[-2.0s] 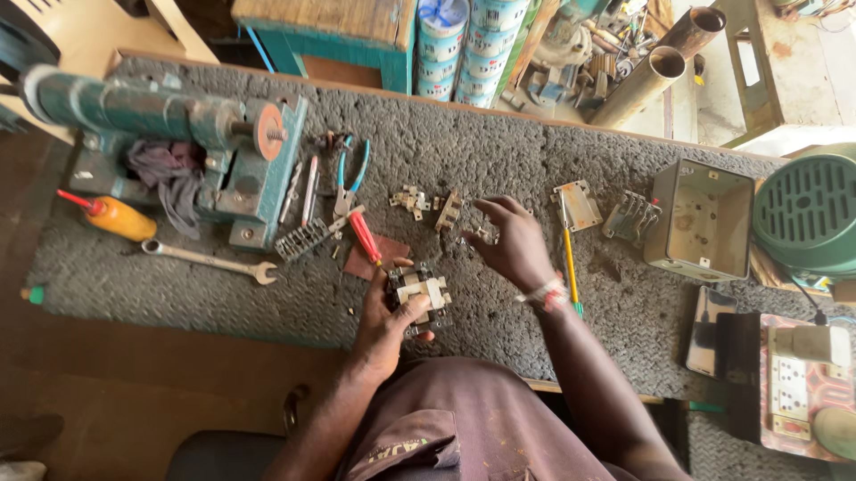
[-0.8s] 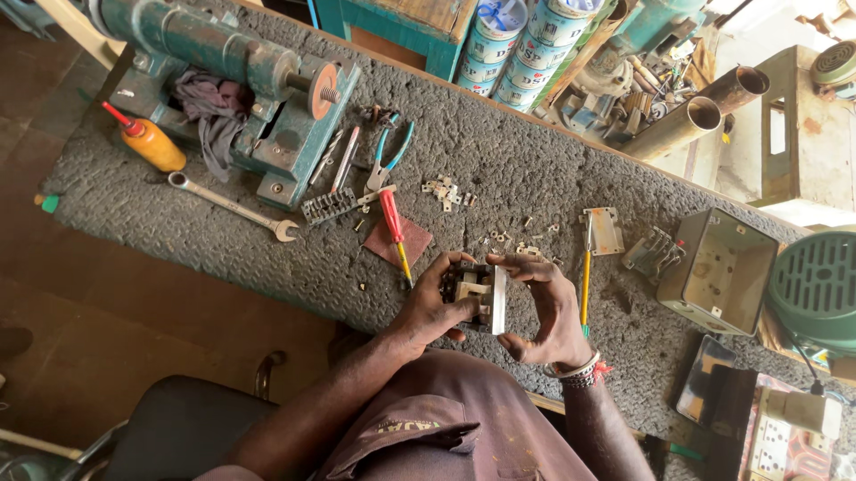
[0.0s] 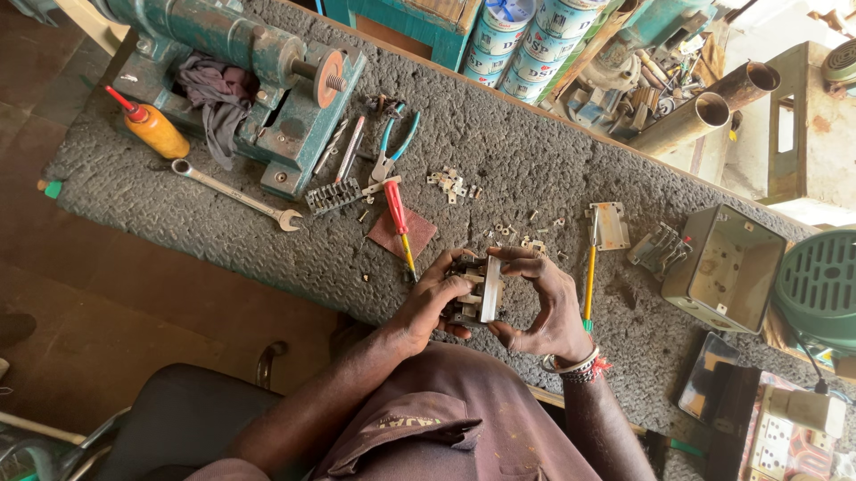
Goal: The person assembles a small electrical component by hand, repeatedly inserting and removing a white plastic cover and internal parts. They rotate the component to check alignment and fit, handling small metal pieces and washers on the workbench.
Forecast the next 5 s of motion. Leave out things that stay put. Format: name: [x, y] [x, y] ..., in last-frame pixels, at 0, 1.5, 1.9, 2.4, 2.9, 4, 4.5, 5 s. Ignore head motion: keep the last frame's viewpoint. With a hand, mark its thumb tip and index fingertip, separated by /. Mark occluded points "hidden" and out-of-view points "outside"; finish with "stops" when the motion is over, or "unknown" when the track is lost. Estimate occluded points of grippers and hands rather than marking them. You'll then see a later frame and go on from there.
black contactor body with white coil: [467, 290] [443, 285] [459, 281] [470, 284] [473, 289] [464, 285] [443, 266] [453, 270]
left hand: [466, 282]/[472, 259] [429, 274]/[435, 258] [446, 271]/[453, 251] [459, 273]/[464, 252] [467, 276]/[469, 256] [465, 277]/[464, 252] [433, 256]/[432, 234] [442, 260]/[450, 232]
right hand: [491, 328]/[505, 271] [491, 316]/[518, 260] [527, 249]/[530, 237] [553, 252]/[555, 248] [499, 280]/[502, 271] [485, 298]/[482, 272] [473, 315]/[483, 263] [474, 313]/[483, 273]

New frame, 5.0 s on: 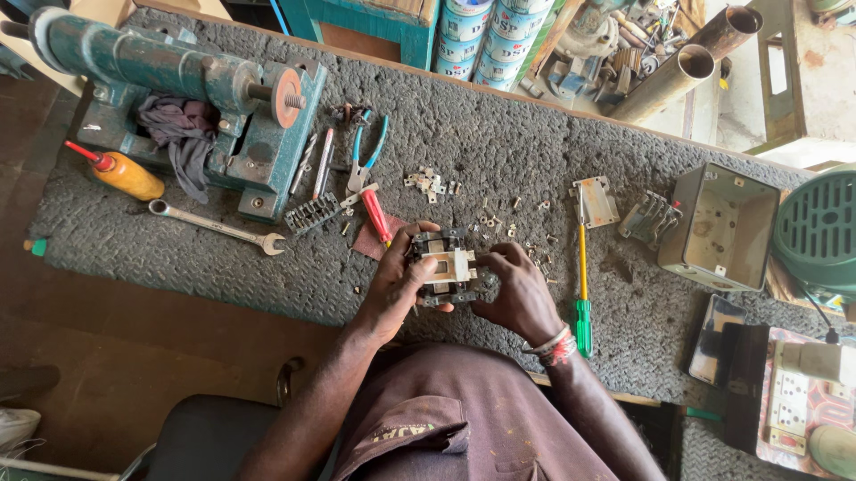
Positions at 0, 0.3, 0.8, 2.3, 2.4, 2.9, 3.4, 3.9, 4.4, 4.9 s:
black contactor body with white coil: [444, 267] [453, 270] [469, 283] [461, 287] [460, 286] [457, 284] [461, 278] [463, 273] [461, 277] [460, 280]
laminated steel magnet core: [483, 281] [515, 272] [480, 293] [475, 293] [472, 293] [466, 290] [463, 292] [462, 287] [460, 291] [473, 287]
left hand: [431, 259]/[436, 229] [443, 262]/[446, 238] [474, 278]/[474, 253] [470, 279]/[464, 253] [473, 278]/[461, 247] [469, 273]/[461, 250] [472, 270]/[462, 240] [474, 265]/[462, 236] [471, 268]/[463, 241] [470, 280]/[463, 245]
right hand: [476, 305]/[479, 264] [513, 303]/[524, 237] [493, 325]/[495, 247] [489, 322]/[479, 249] [486, 318]/[477, 249] [485, 318]/[474, 248] [486, 311]/[476, 245] [488, 308]/[476, 238] [482, 315]/[470, 240] [495, 312]/[467, 249]

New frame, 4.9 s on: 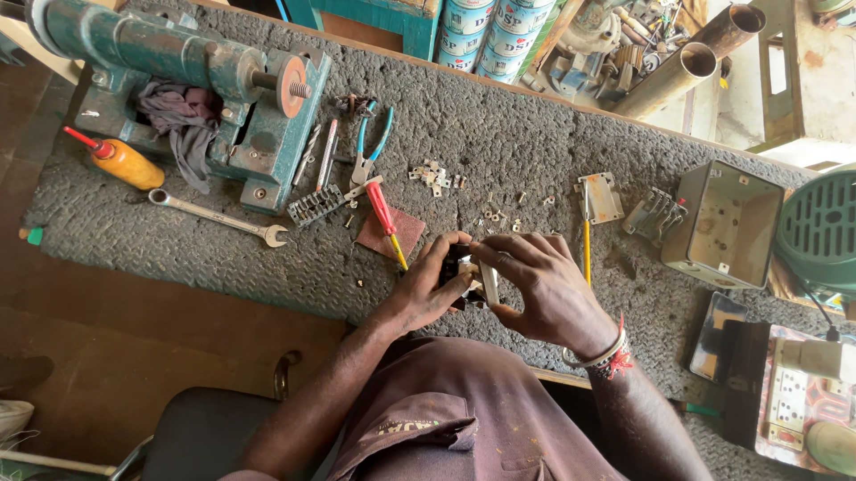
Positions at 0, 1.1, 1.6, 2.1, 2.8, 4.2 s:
laminated steel magnet core: [488, 281] [480, 277] [464, 275] [473, 278] [477, 282] [477, 288]
left hand: [473, 274]/[466, 240] [468, 271]/[457, 241] [445, 270]/[456, 236] [453, 277]/[454, 242] [466, 277]/[454, 241] [466, 283]/[456, 242]
right hand: [498, 307]/[471, 243] [482, 311]/[479, 233] [473, 324]/[478, 236] [472, 325]/[471, 235] [480, 316]/[477, 246] [472, 325]/[478, 249]

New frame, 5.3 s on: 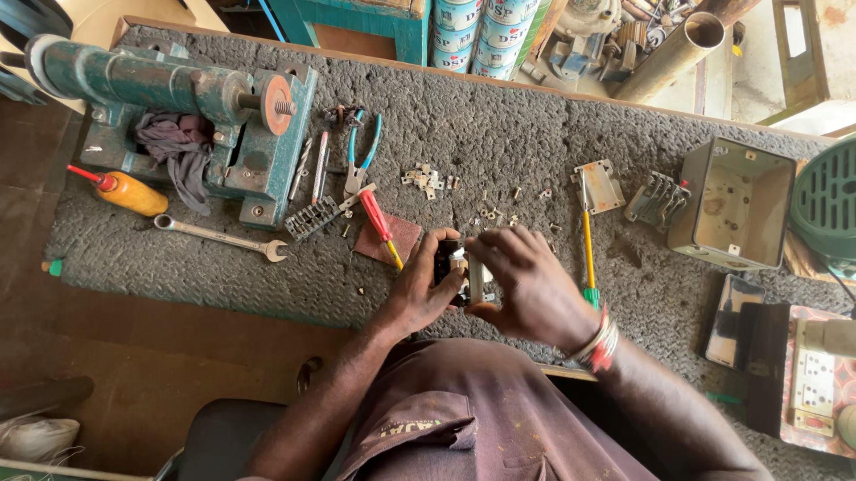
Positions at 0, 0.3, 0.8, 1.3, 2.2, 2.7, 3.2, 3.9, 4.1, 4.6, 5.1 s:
black contactor body with white coil: [456, 273] [461, 278] [460, 279] [459, 263] [463, 254] [460, 253] [455, 253] [462, 263] [465, 267] [474, 274] [478, 278]
laminated steel magnet core: [475, 278] [481, 283] [479, 284] [576, 265] [476, 253] [477, 254] [474, 250] [482, 263] [474, 270] [476, 275] [478, 279]
left hand: [463, 267]/[455, 235] [469, 278]/[458, 241] [463, 281]/[455, 243] [452, 264]/[446, 231] [466, 263]/[445, 226] [467, 265]/[444, 224] [462, 261]/[437, 221] [465, 261]/[460, 232] [476, 273]/[464, 237] [475, 282]/[465, 234] [478, 282]/[472, 244]
right hand: [471, 315]/[469, 240] [477, 320]/[479, 244] [474, 322]/[479, 246] [629, 249]/[558, 256] [482, 275]/[488, 240] [479, 273]/[485, 241] [475, 267]/[478, 226] [477, 301]/[473, 229] [473, 316]/[471, 234] [477, 316]/[489, 224] [479, 319]/[490, 230]

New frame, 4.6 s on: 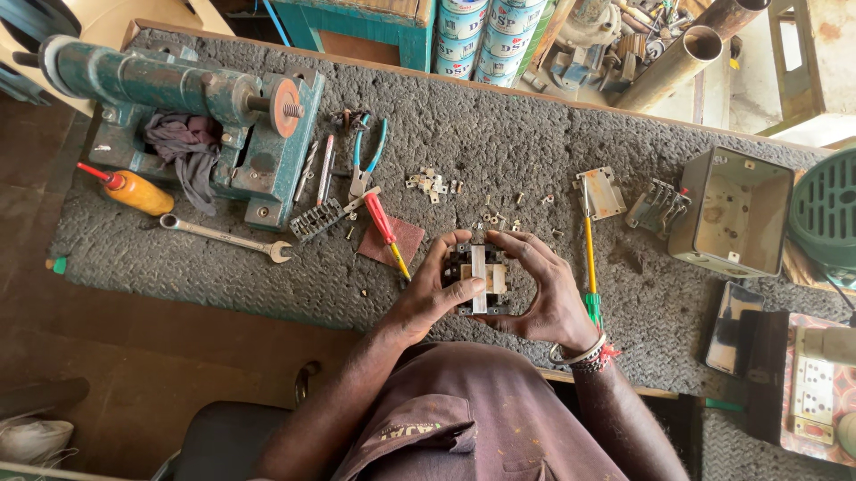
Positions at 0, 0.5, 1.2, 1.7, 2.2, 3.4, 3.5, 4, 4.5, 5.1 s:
black contactor body with white coil: [476, 278] [480, 282] [477, 284] [472, 284] [469, 275] [461, 291] [463, 289] [449, 275] [459, 272] [469, 264]
laminated steel magnet core: [477, 279] [480, 283] [477, 286] [454, 284] [455, 277] [450, 275] [450, 279] [460, 279] [464, 277] [474, 271]
rust-stained metal cover plate: [602, 192] [602, 192] [602, 192] [602, 192] [602, 192] [602, 192] [602, 192] [602, 192] [624, 179] [654, 161]
left hand: [477, 286]/[467, 238] [480, 286]/[473, 248] [477, 289]/[470, 259] [451, 286]/[474, 251] [457, 281]/[459, 245] [461, 305]/[460, 258] [466, 318]/[469, 263] [461, 278]/[456, 245] [463, 276]/[464, 245] [472, 271]/[474, 238]
right hand: [478, 320]/[491, 228] [481, 323]/[493, 234] [474, 324]/[489, 244] [490, 334]/[503, 238] [474, 319]/[485, 240] [481, 321]/[463, 270] [482, 314]/[462, 268] [503, 260]/[510, 222] [572, 218]/[571, 152] [618, 179]/[675, 114]

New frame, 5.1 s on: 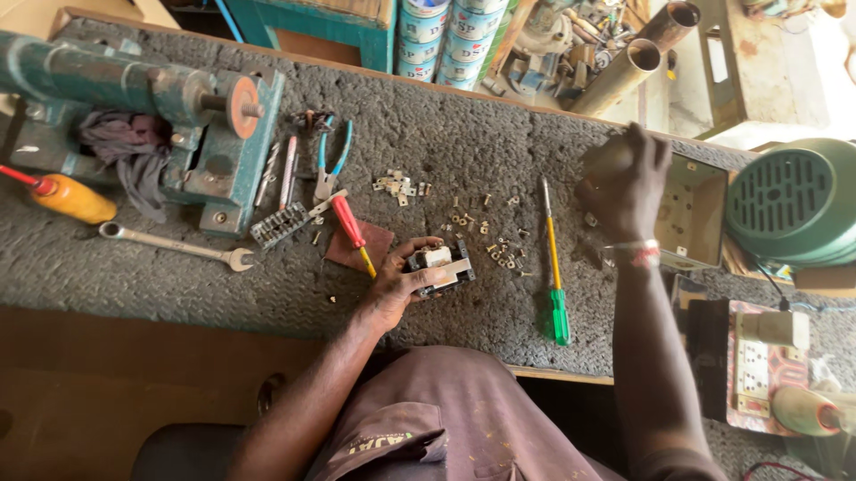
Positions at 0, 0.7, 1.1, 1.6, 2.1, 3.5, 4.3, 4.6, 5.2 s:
rust-stained metal cover plate: [609, 163] [442, 271] stops
left hand: [441, 272]/[442, 240] [411, 253]/[427, 243] [443, 291]/[435, 247] [446, 288]/[436, 245] [451, 288]/[440, 246] [452, 287]/[442, 247] [453, 279]/[444, 246] [452, 279]/[442, 245] [443, 278]/[432, 245]
right hand: [575, 180]/[624, 119] [424, 293]/[464, 236] [436, 300]/[468, 234] [435, 303]/[471, 236] [434, 311]/[474, 240] [436, 316]/[476, 244] [433, 311]/[476, 240] [432, 312]/[476, 240] [438, 316]/[475, 255]

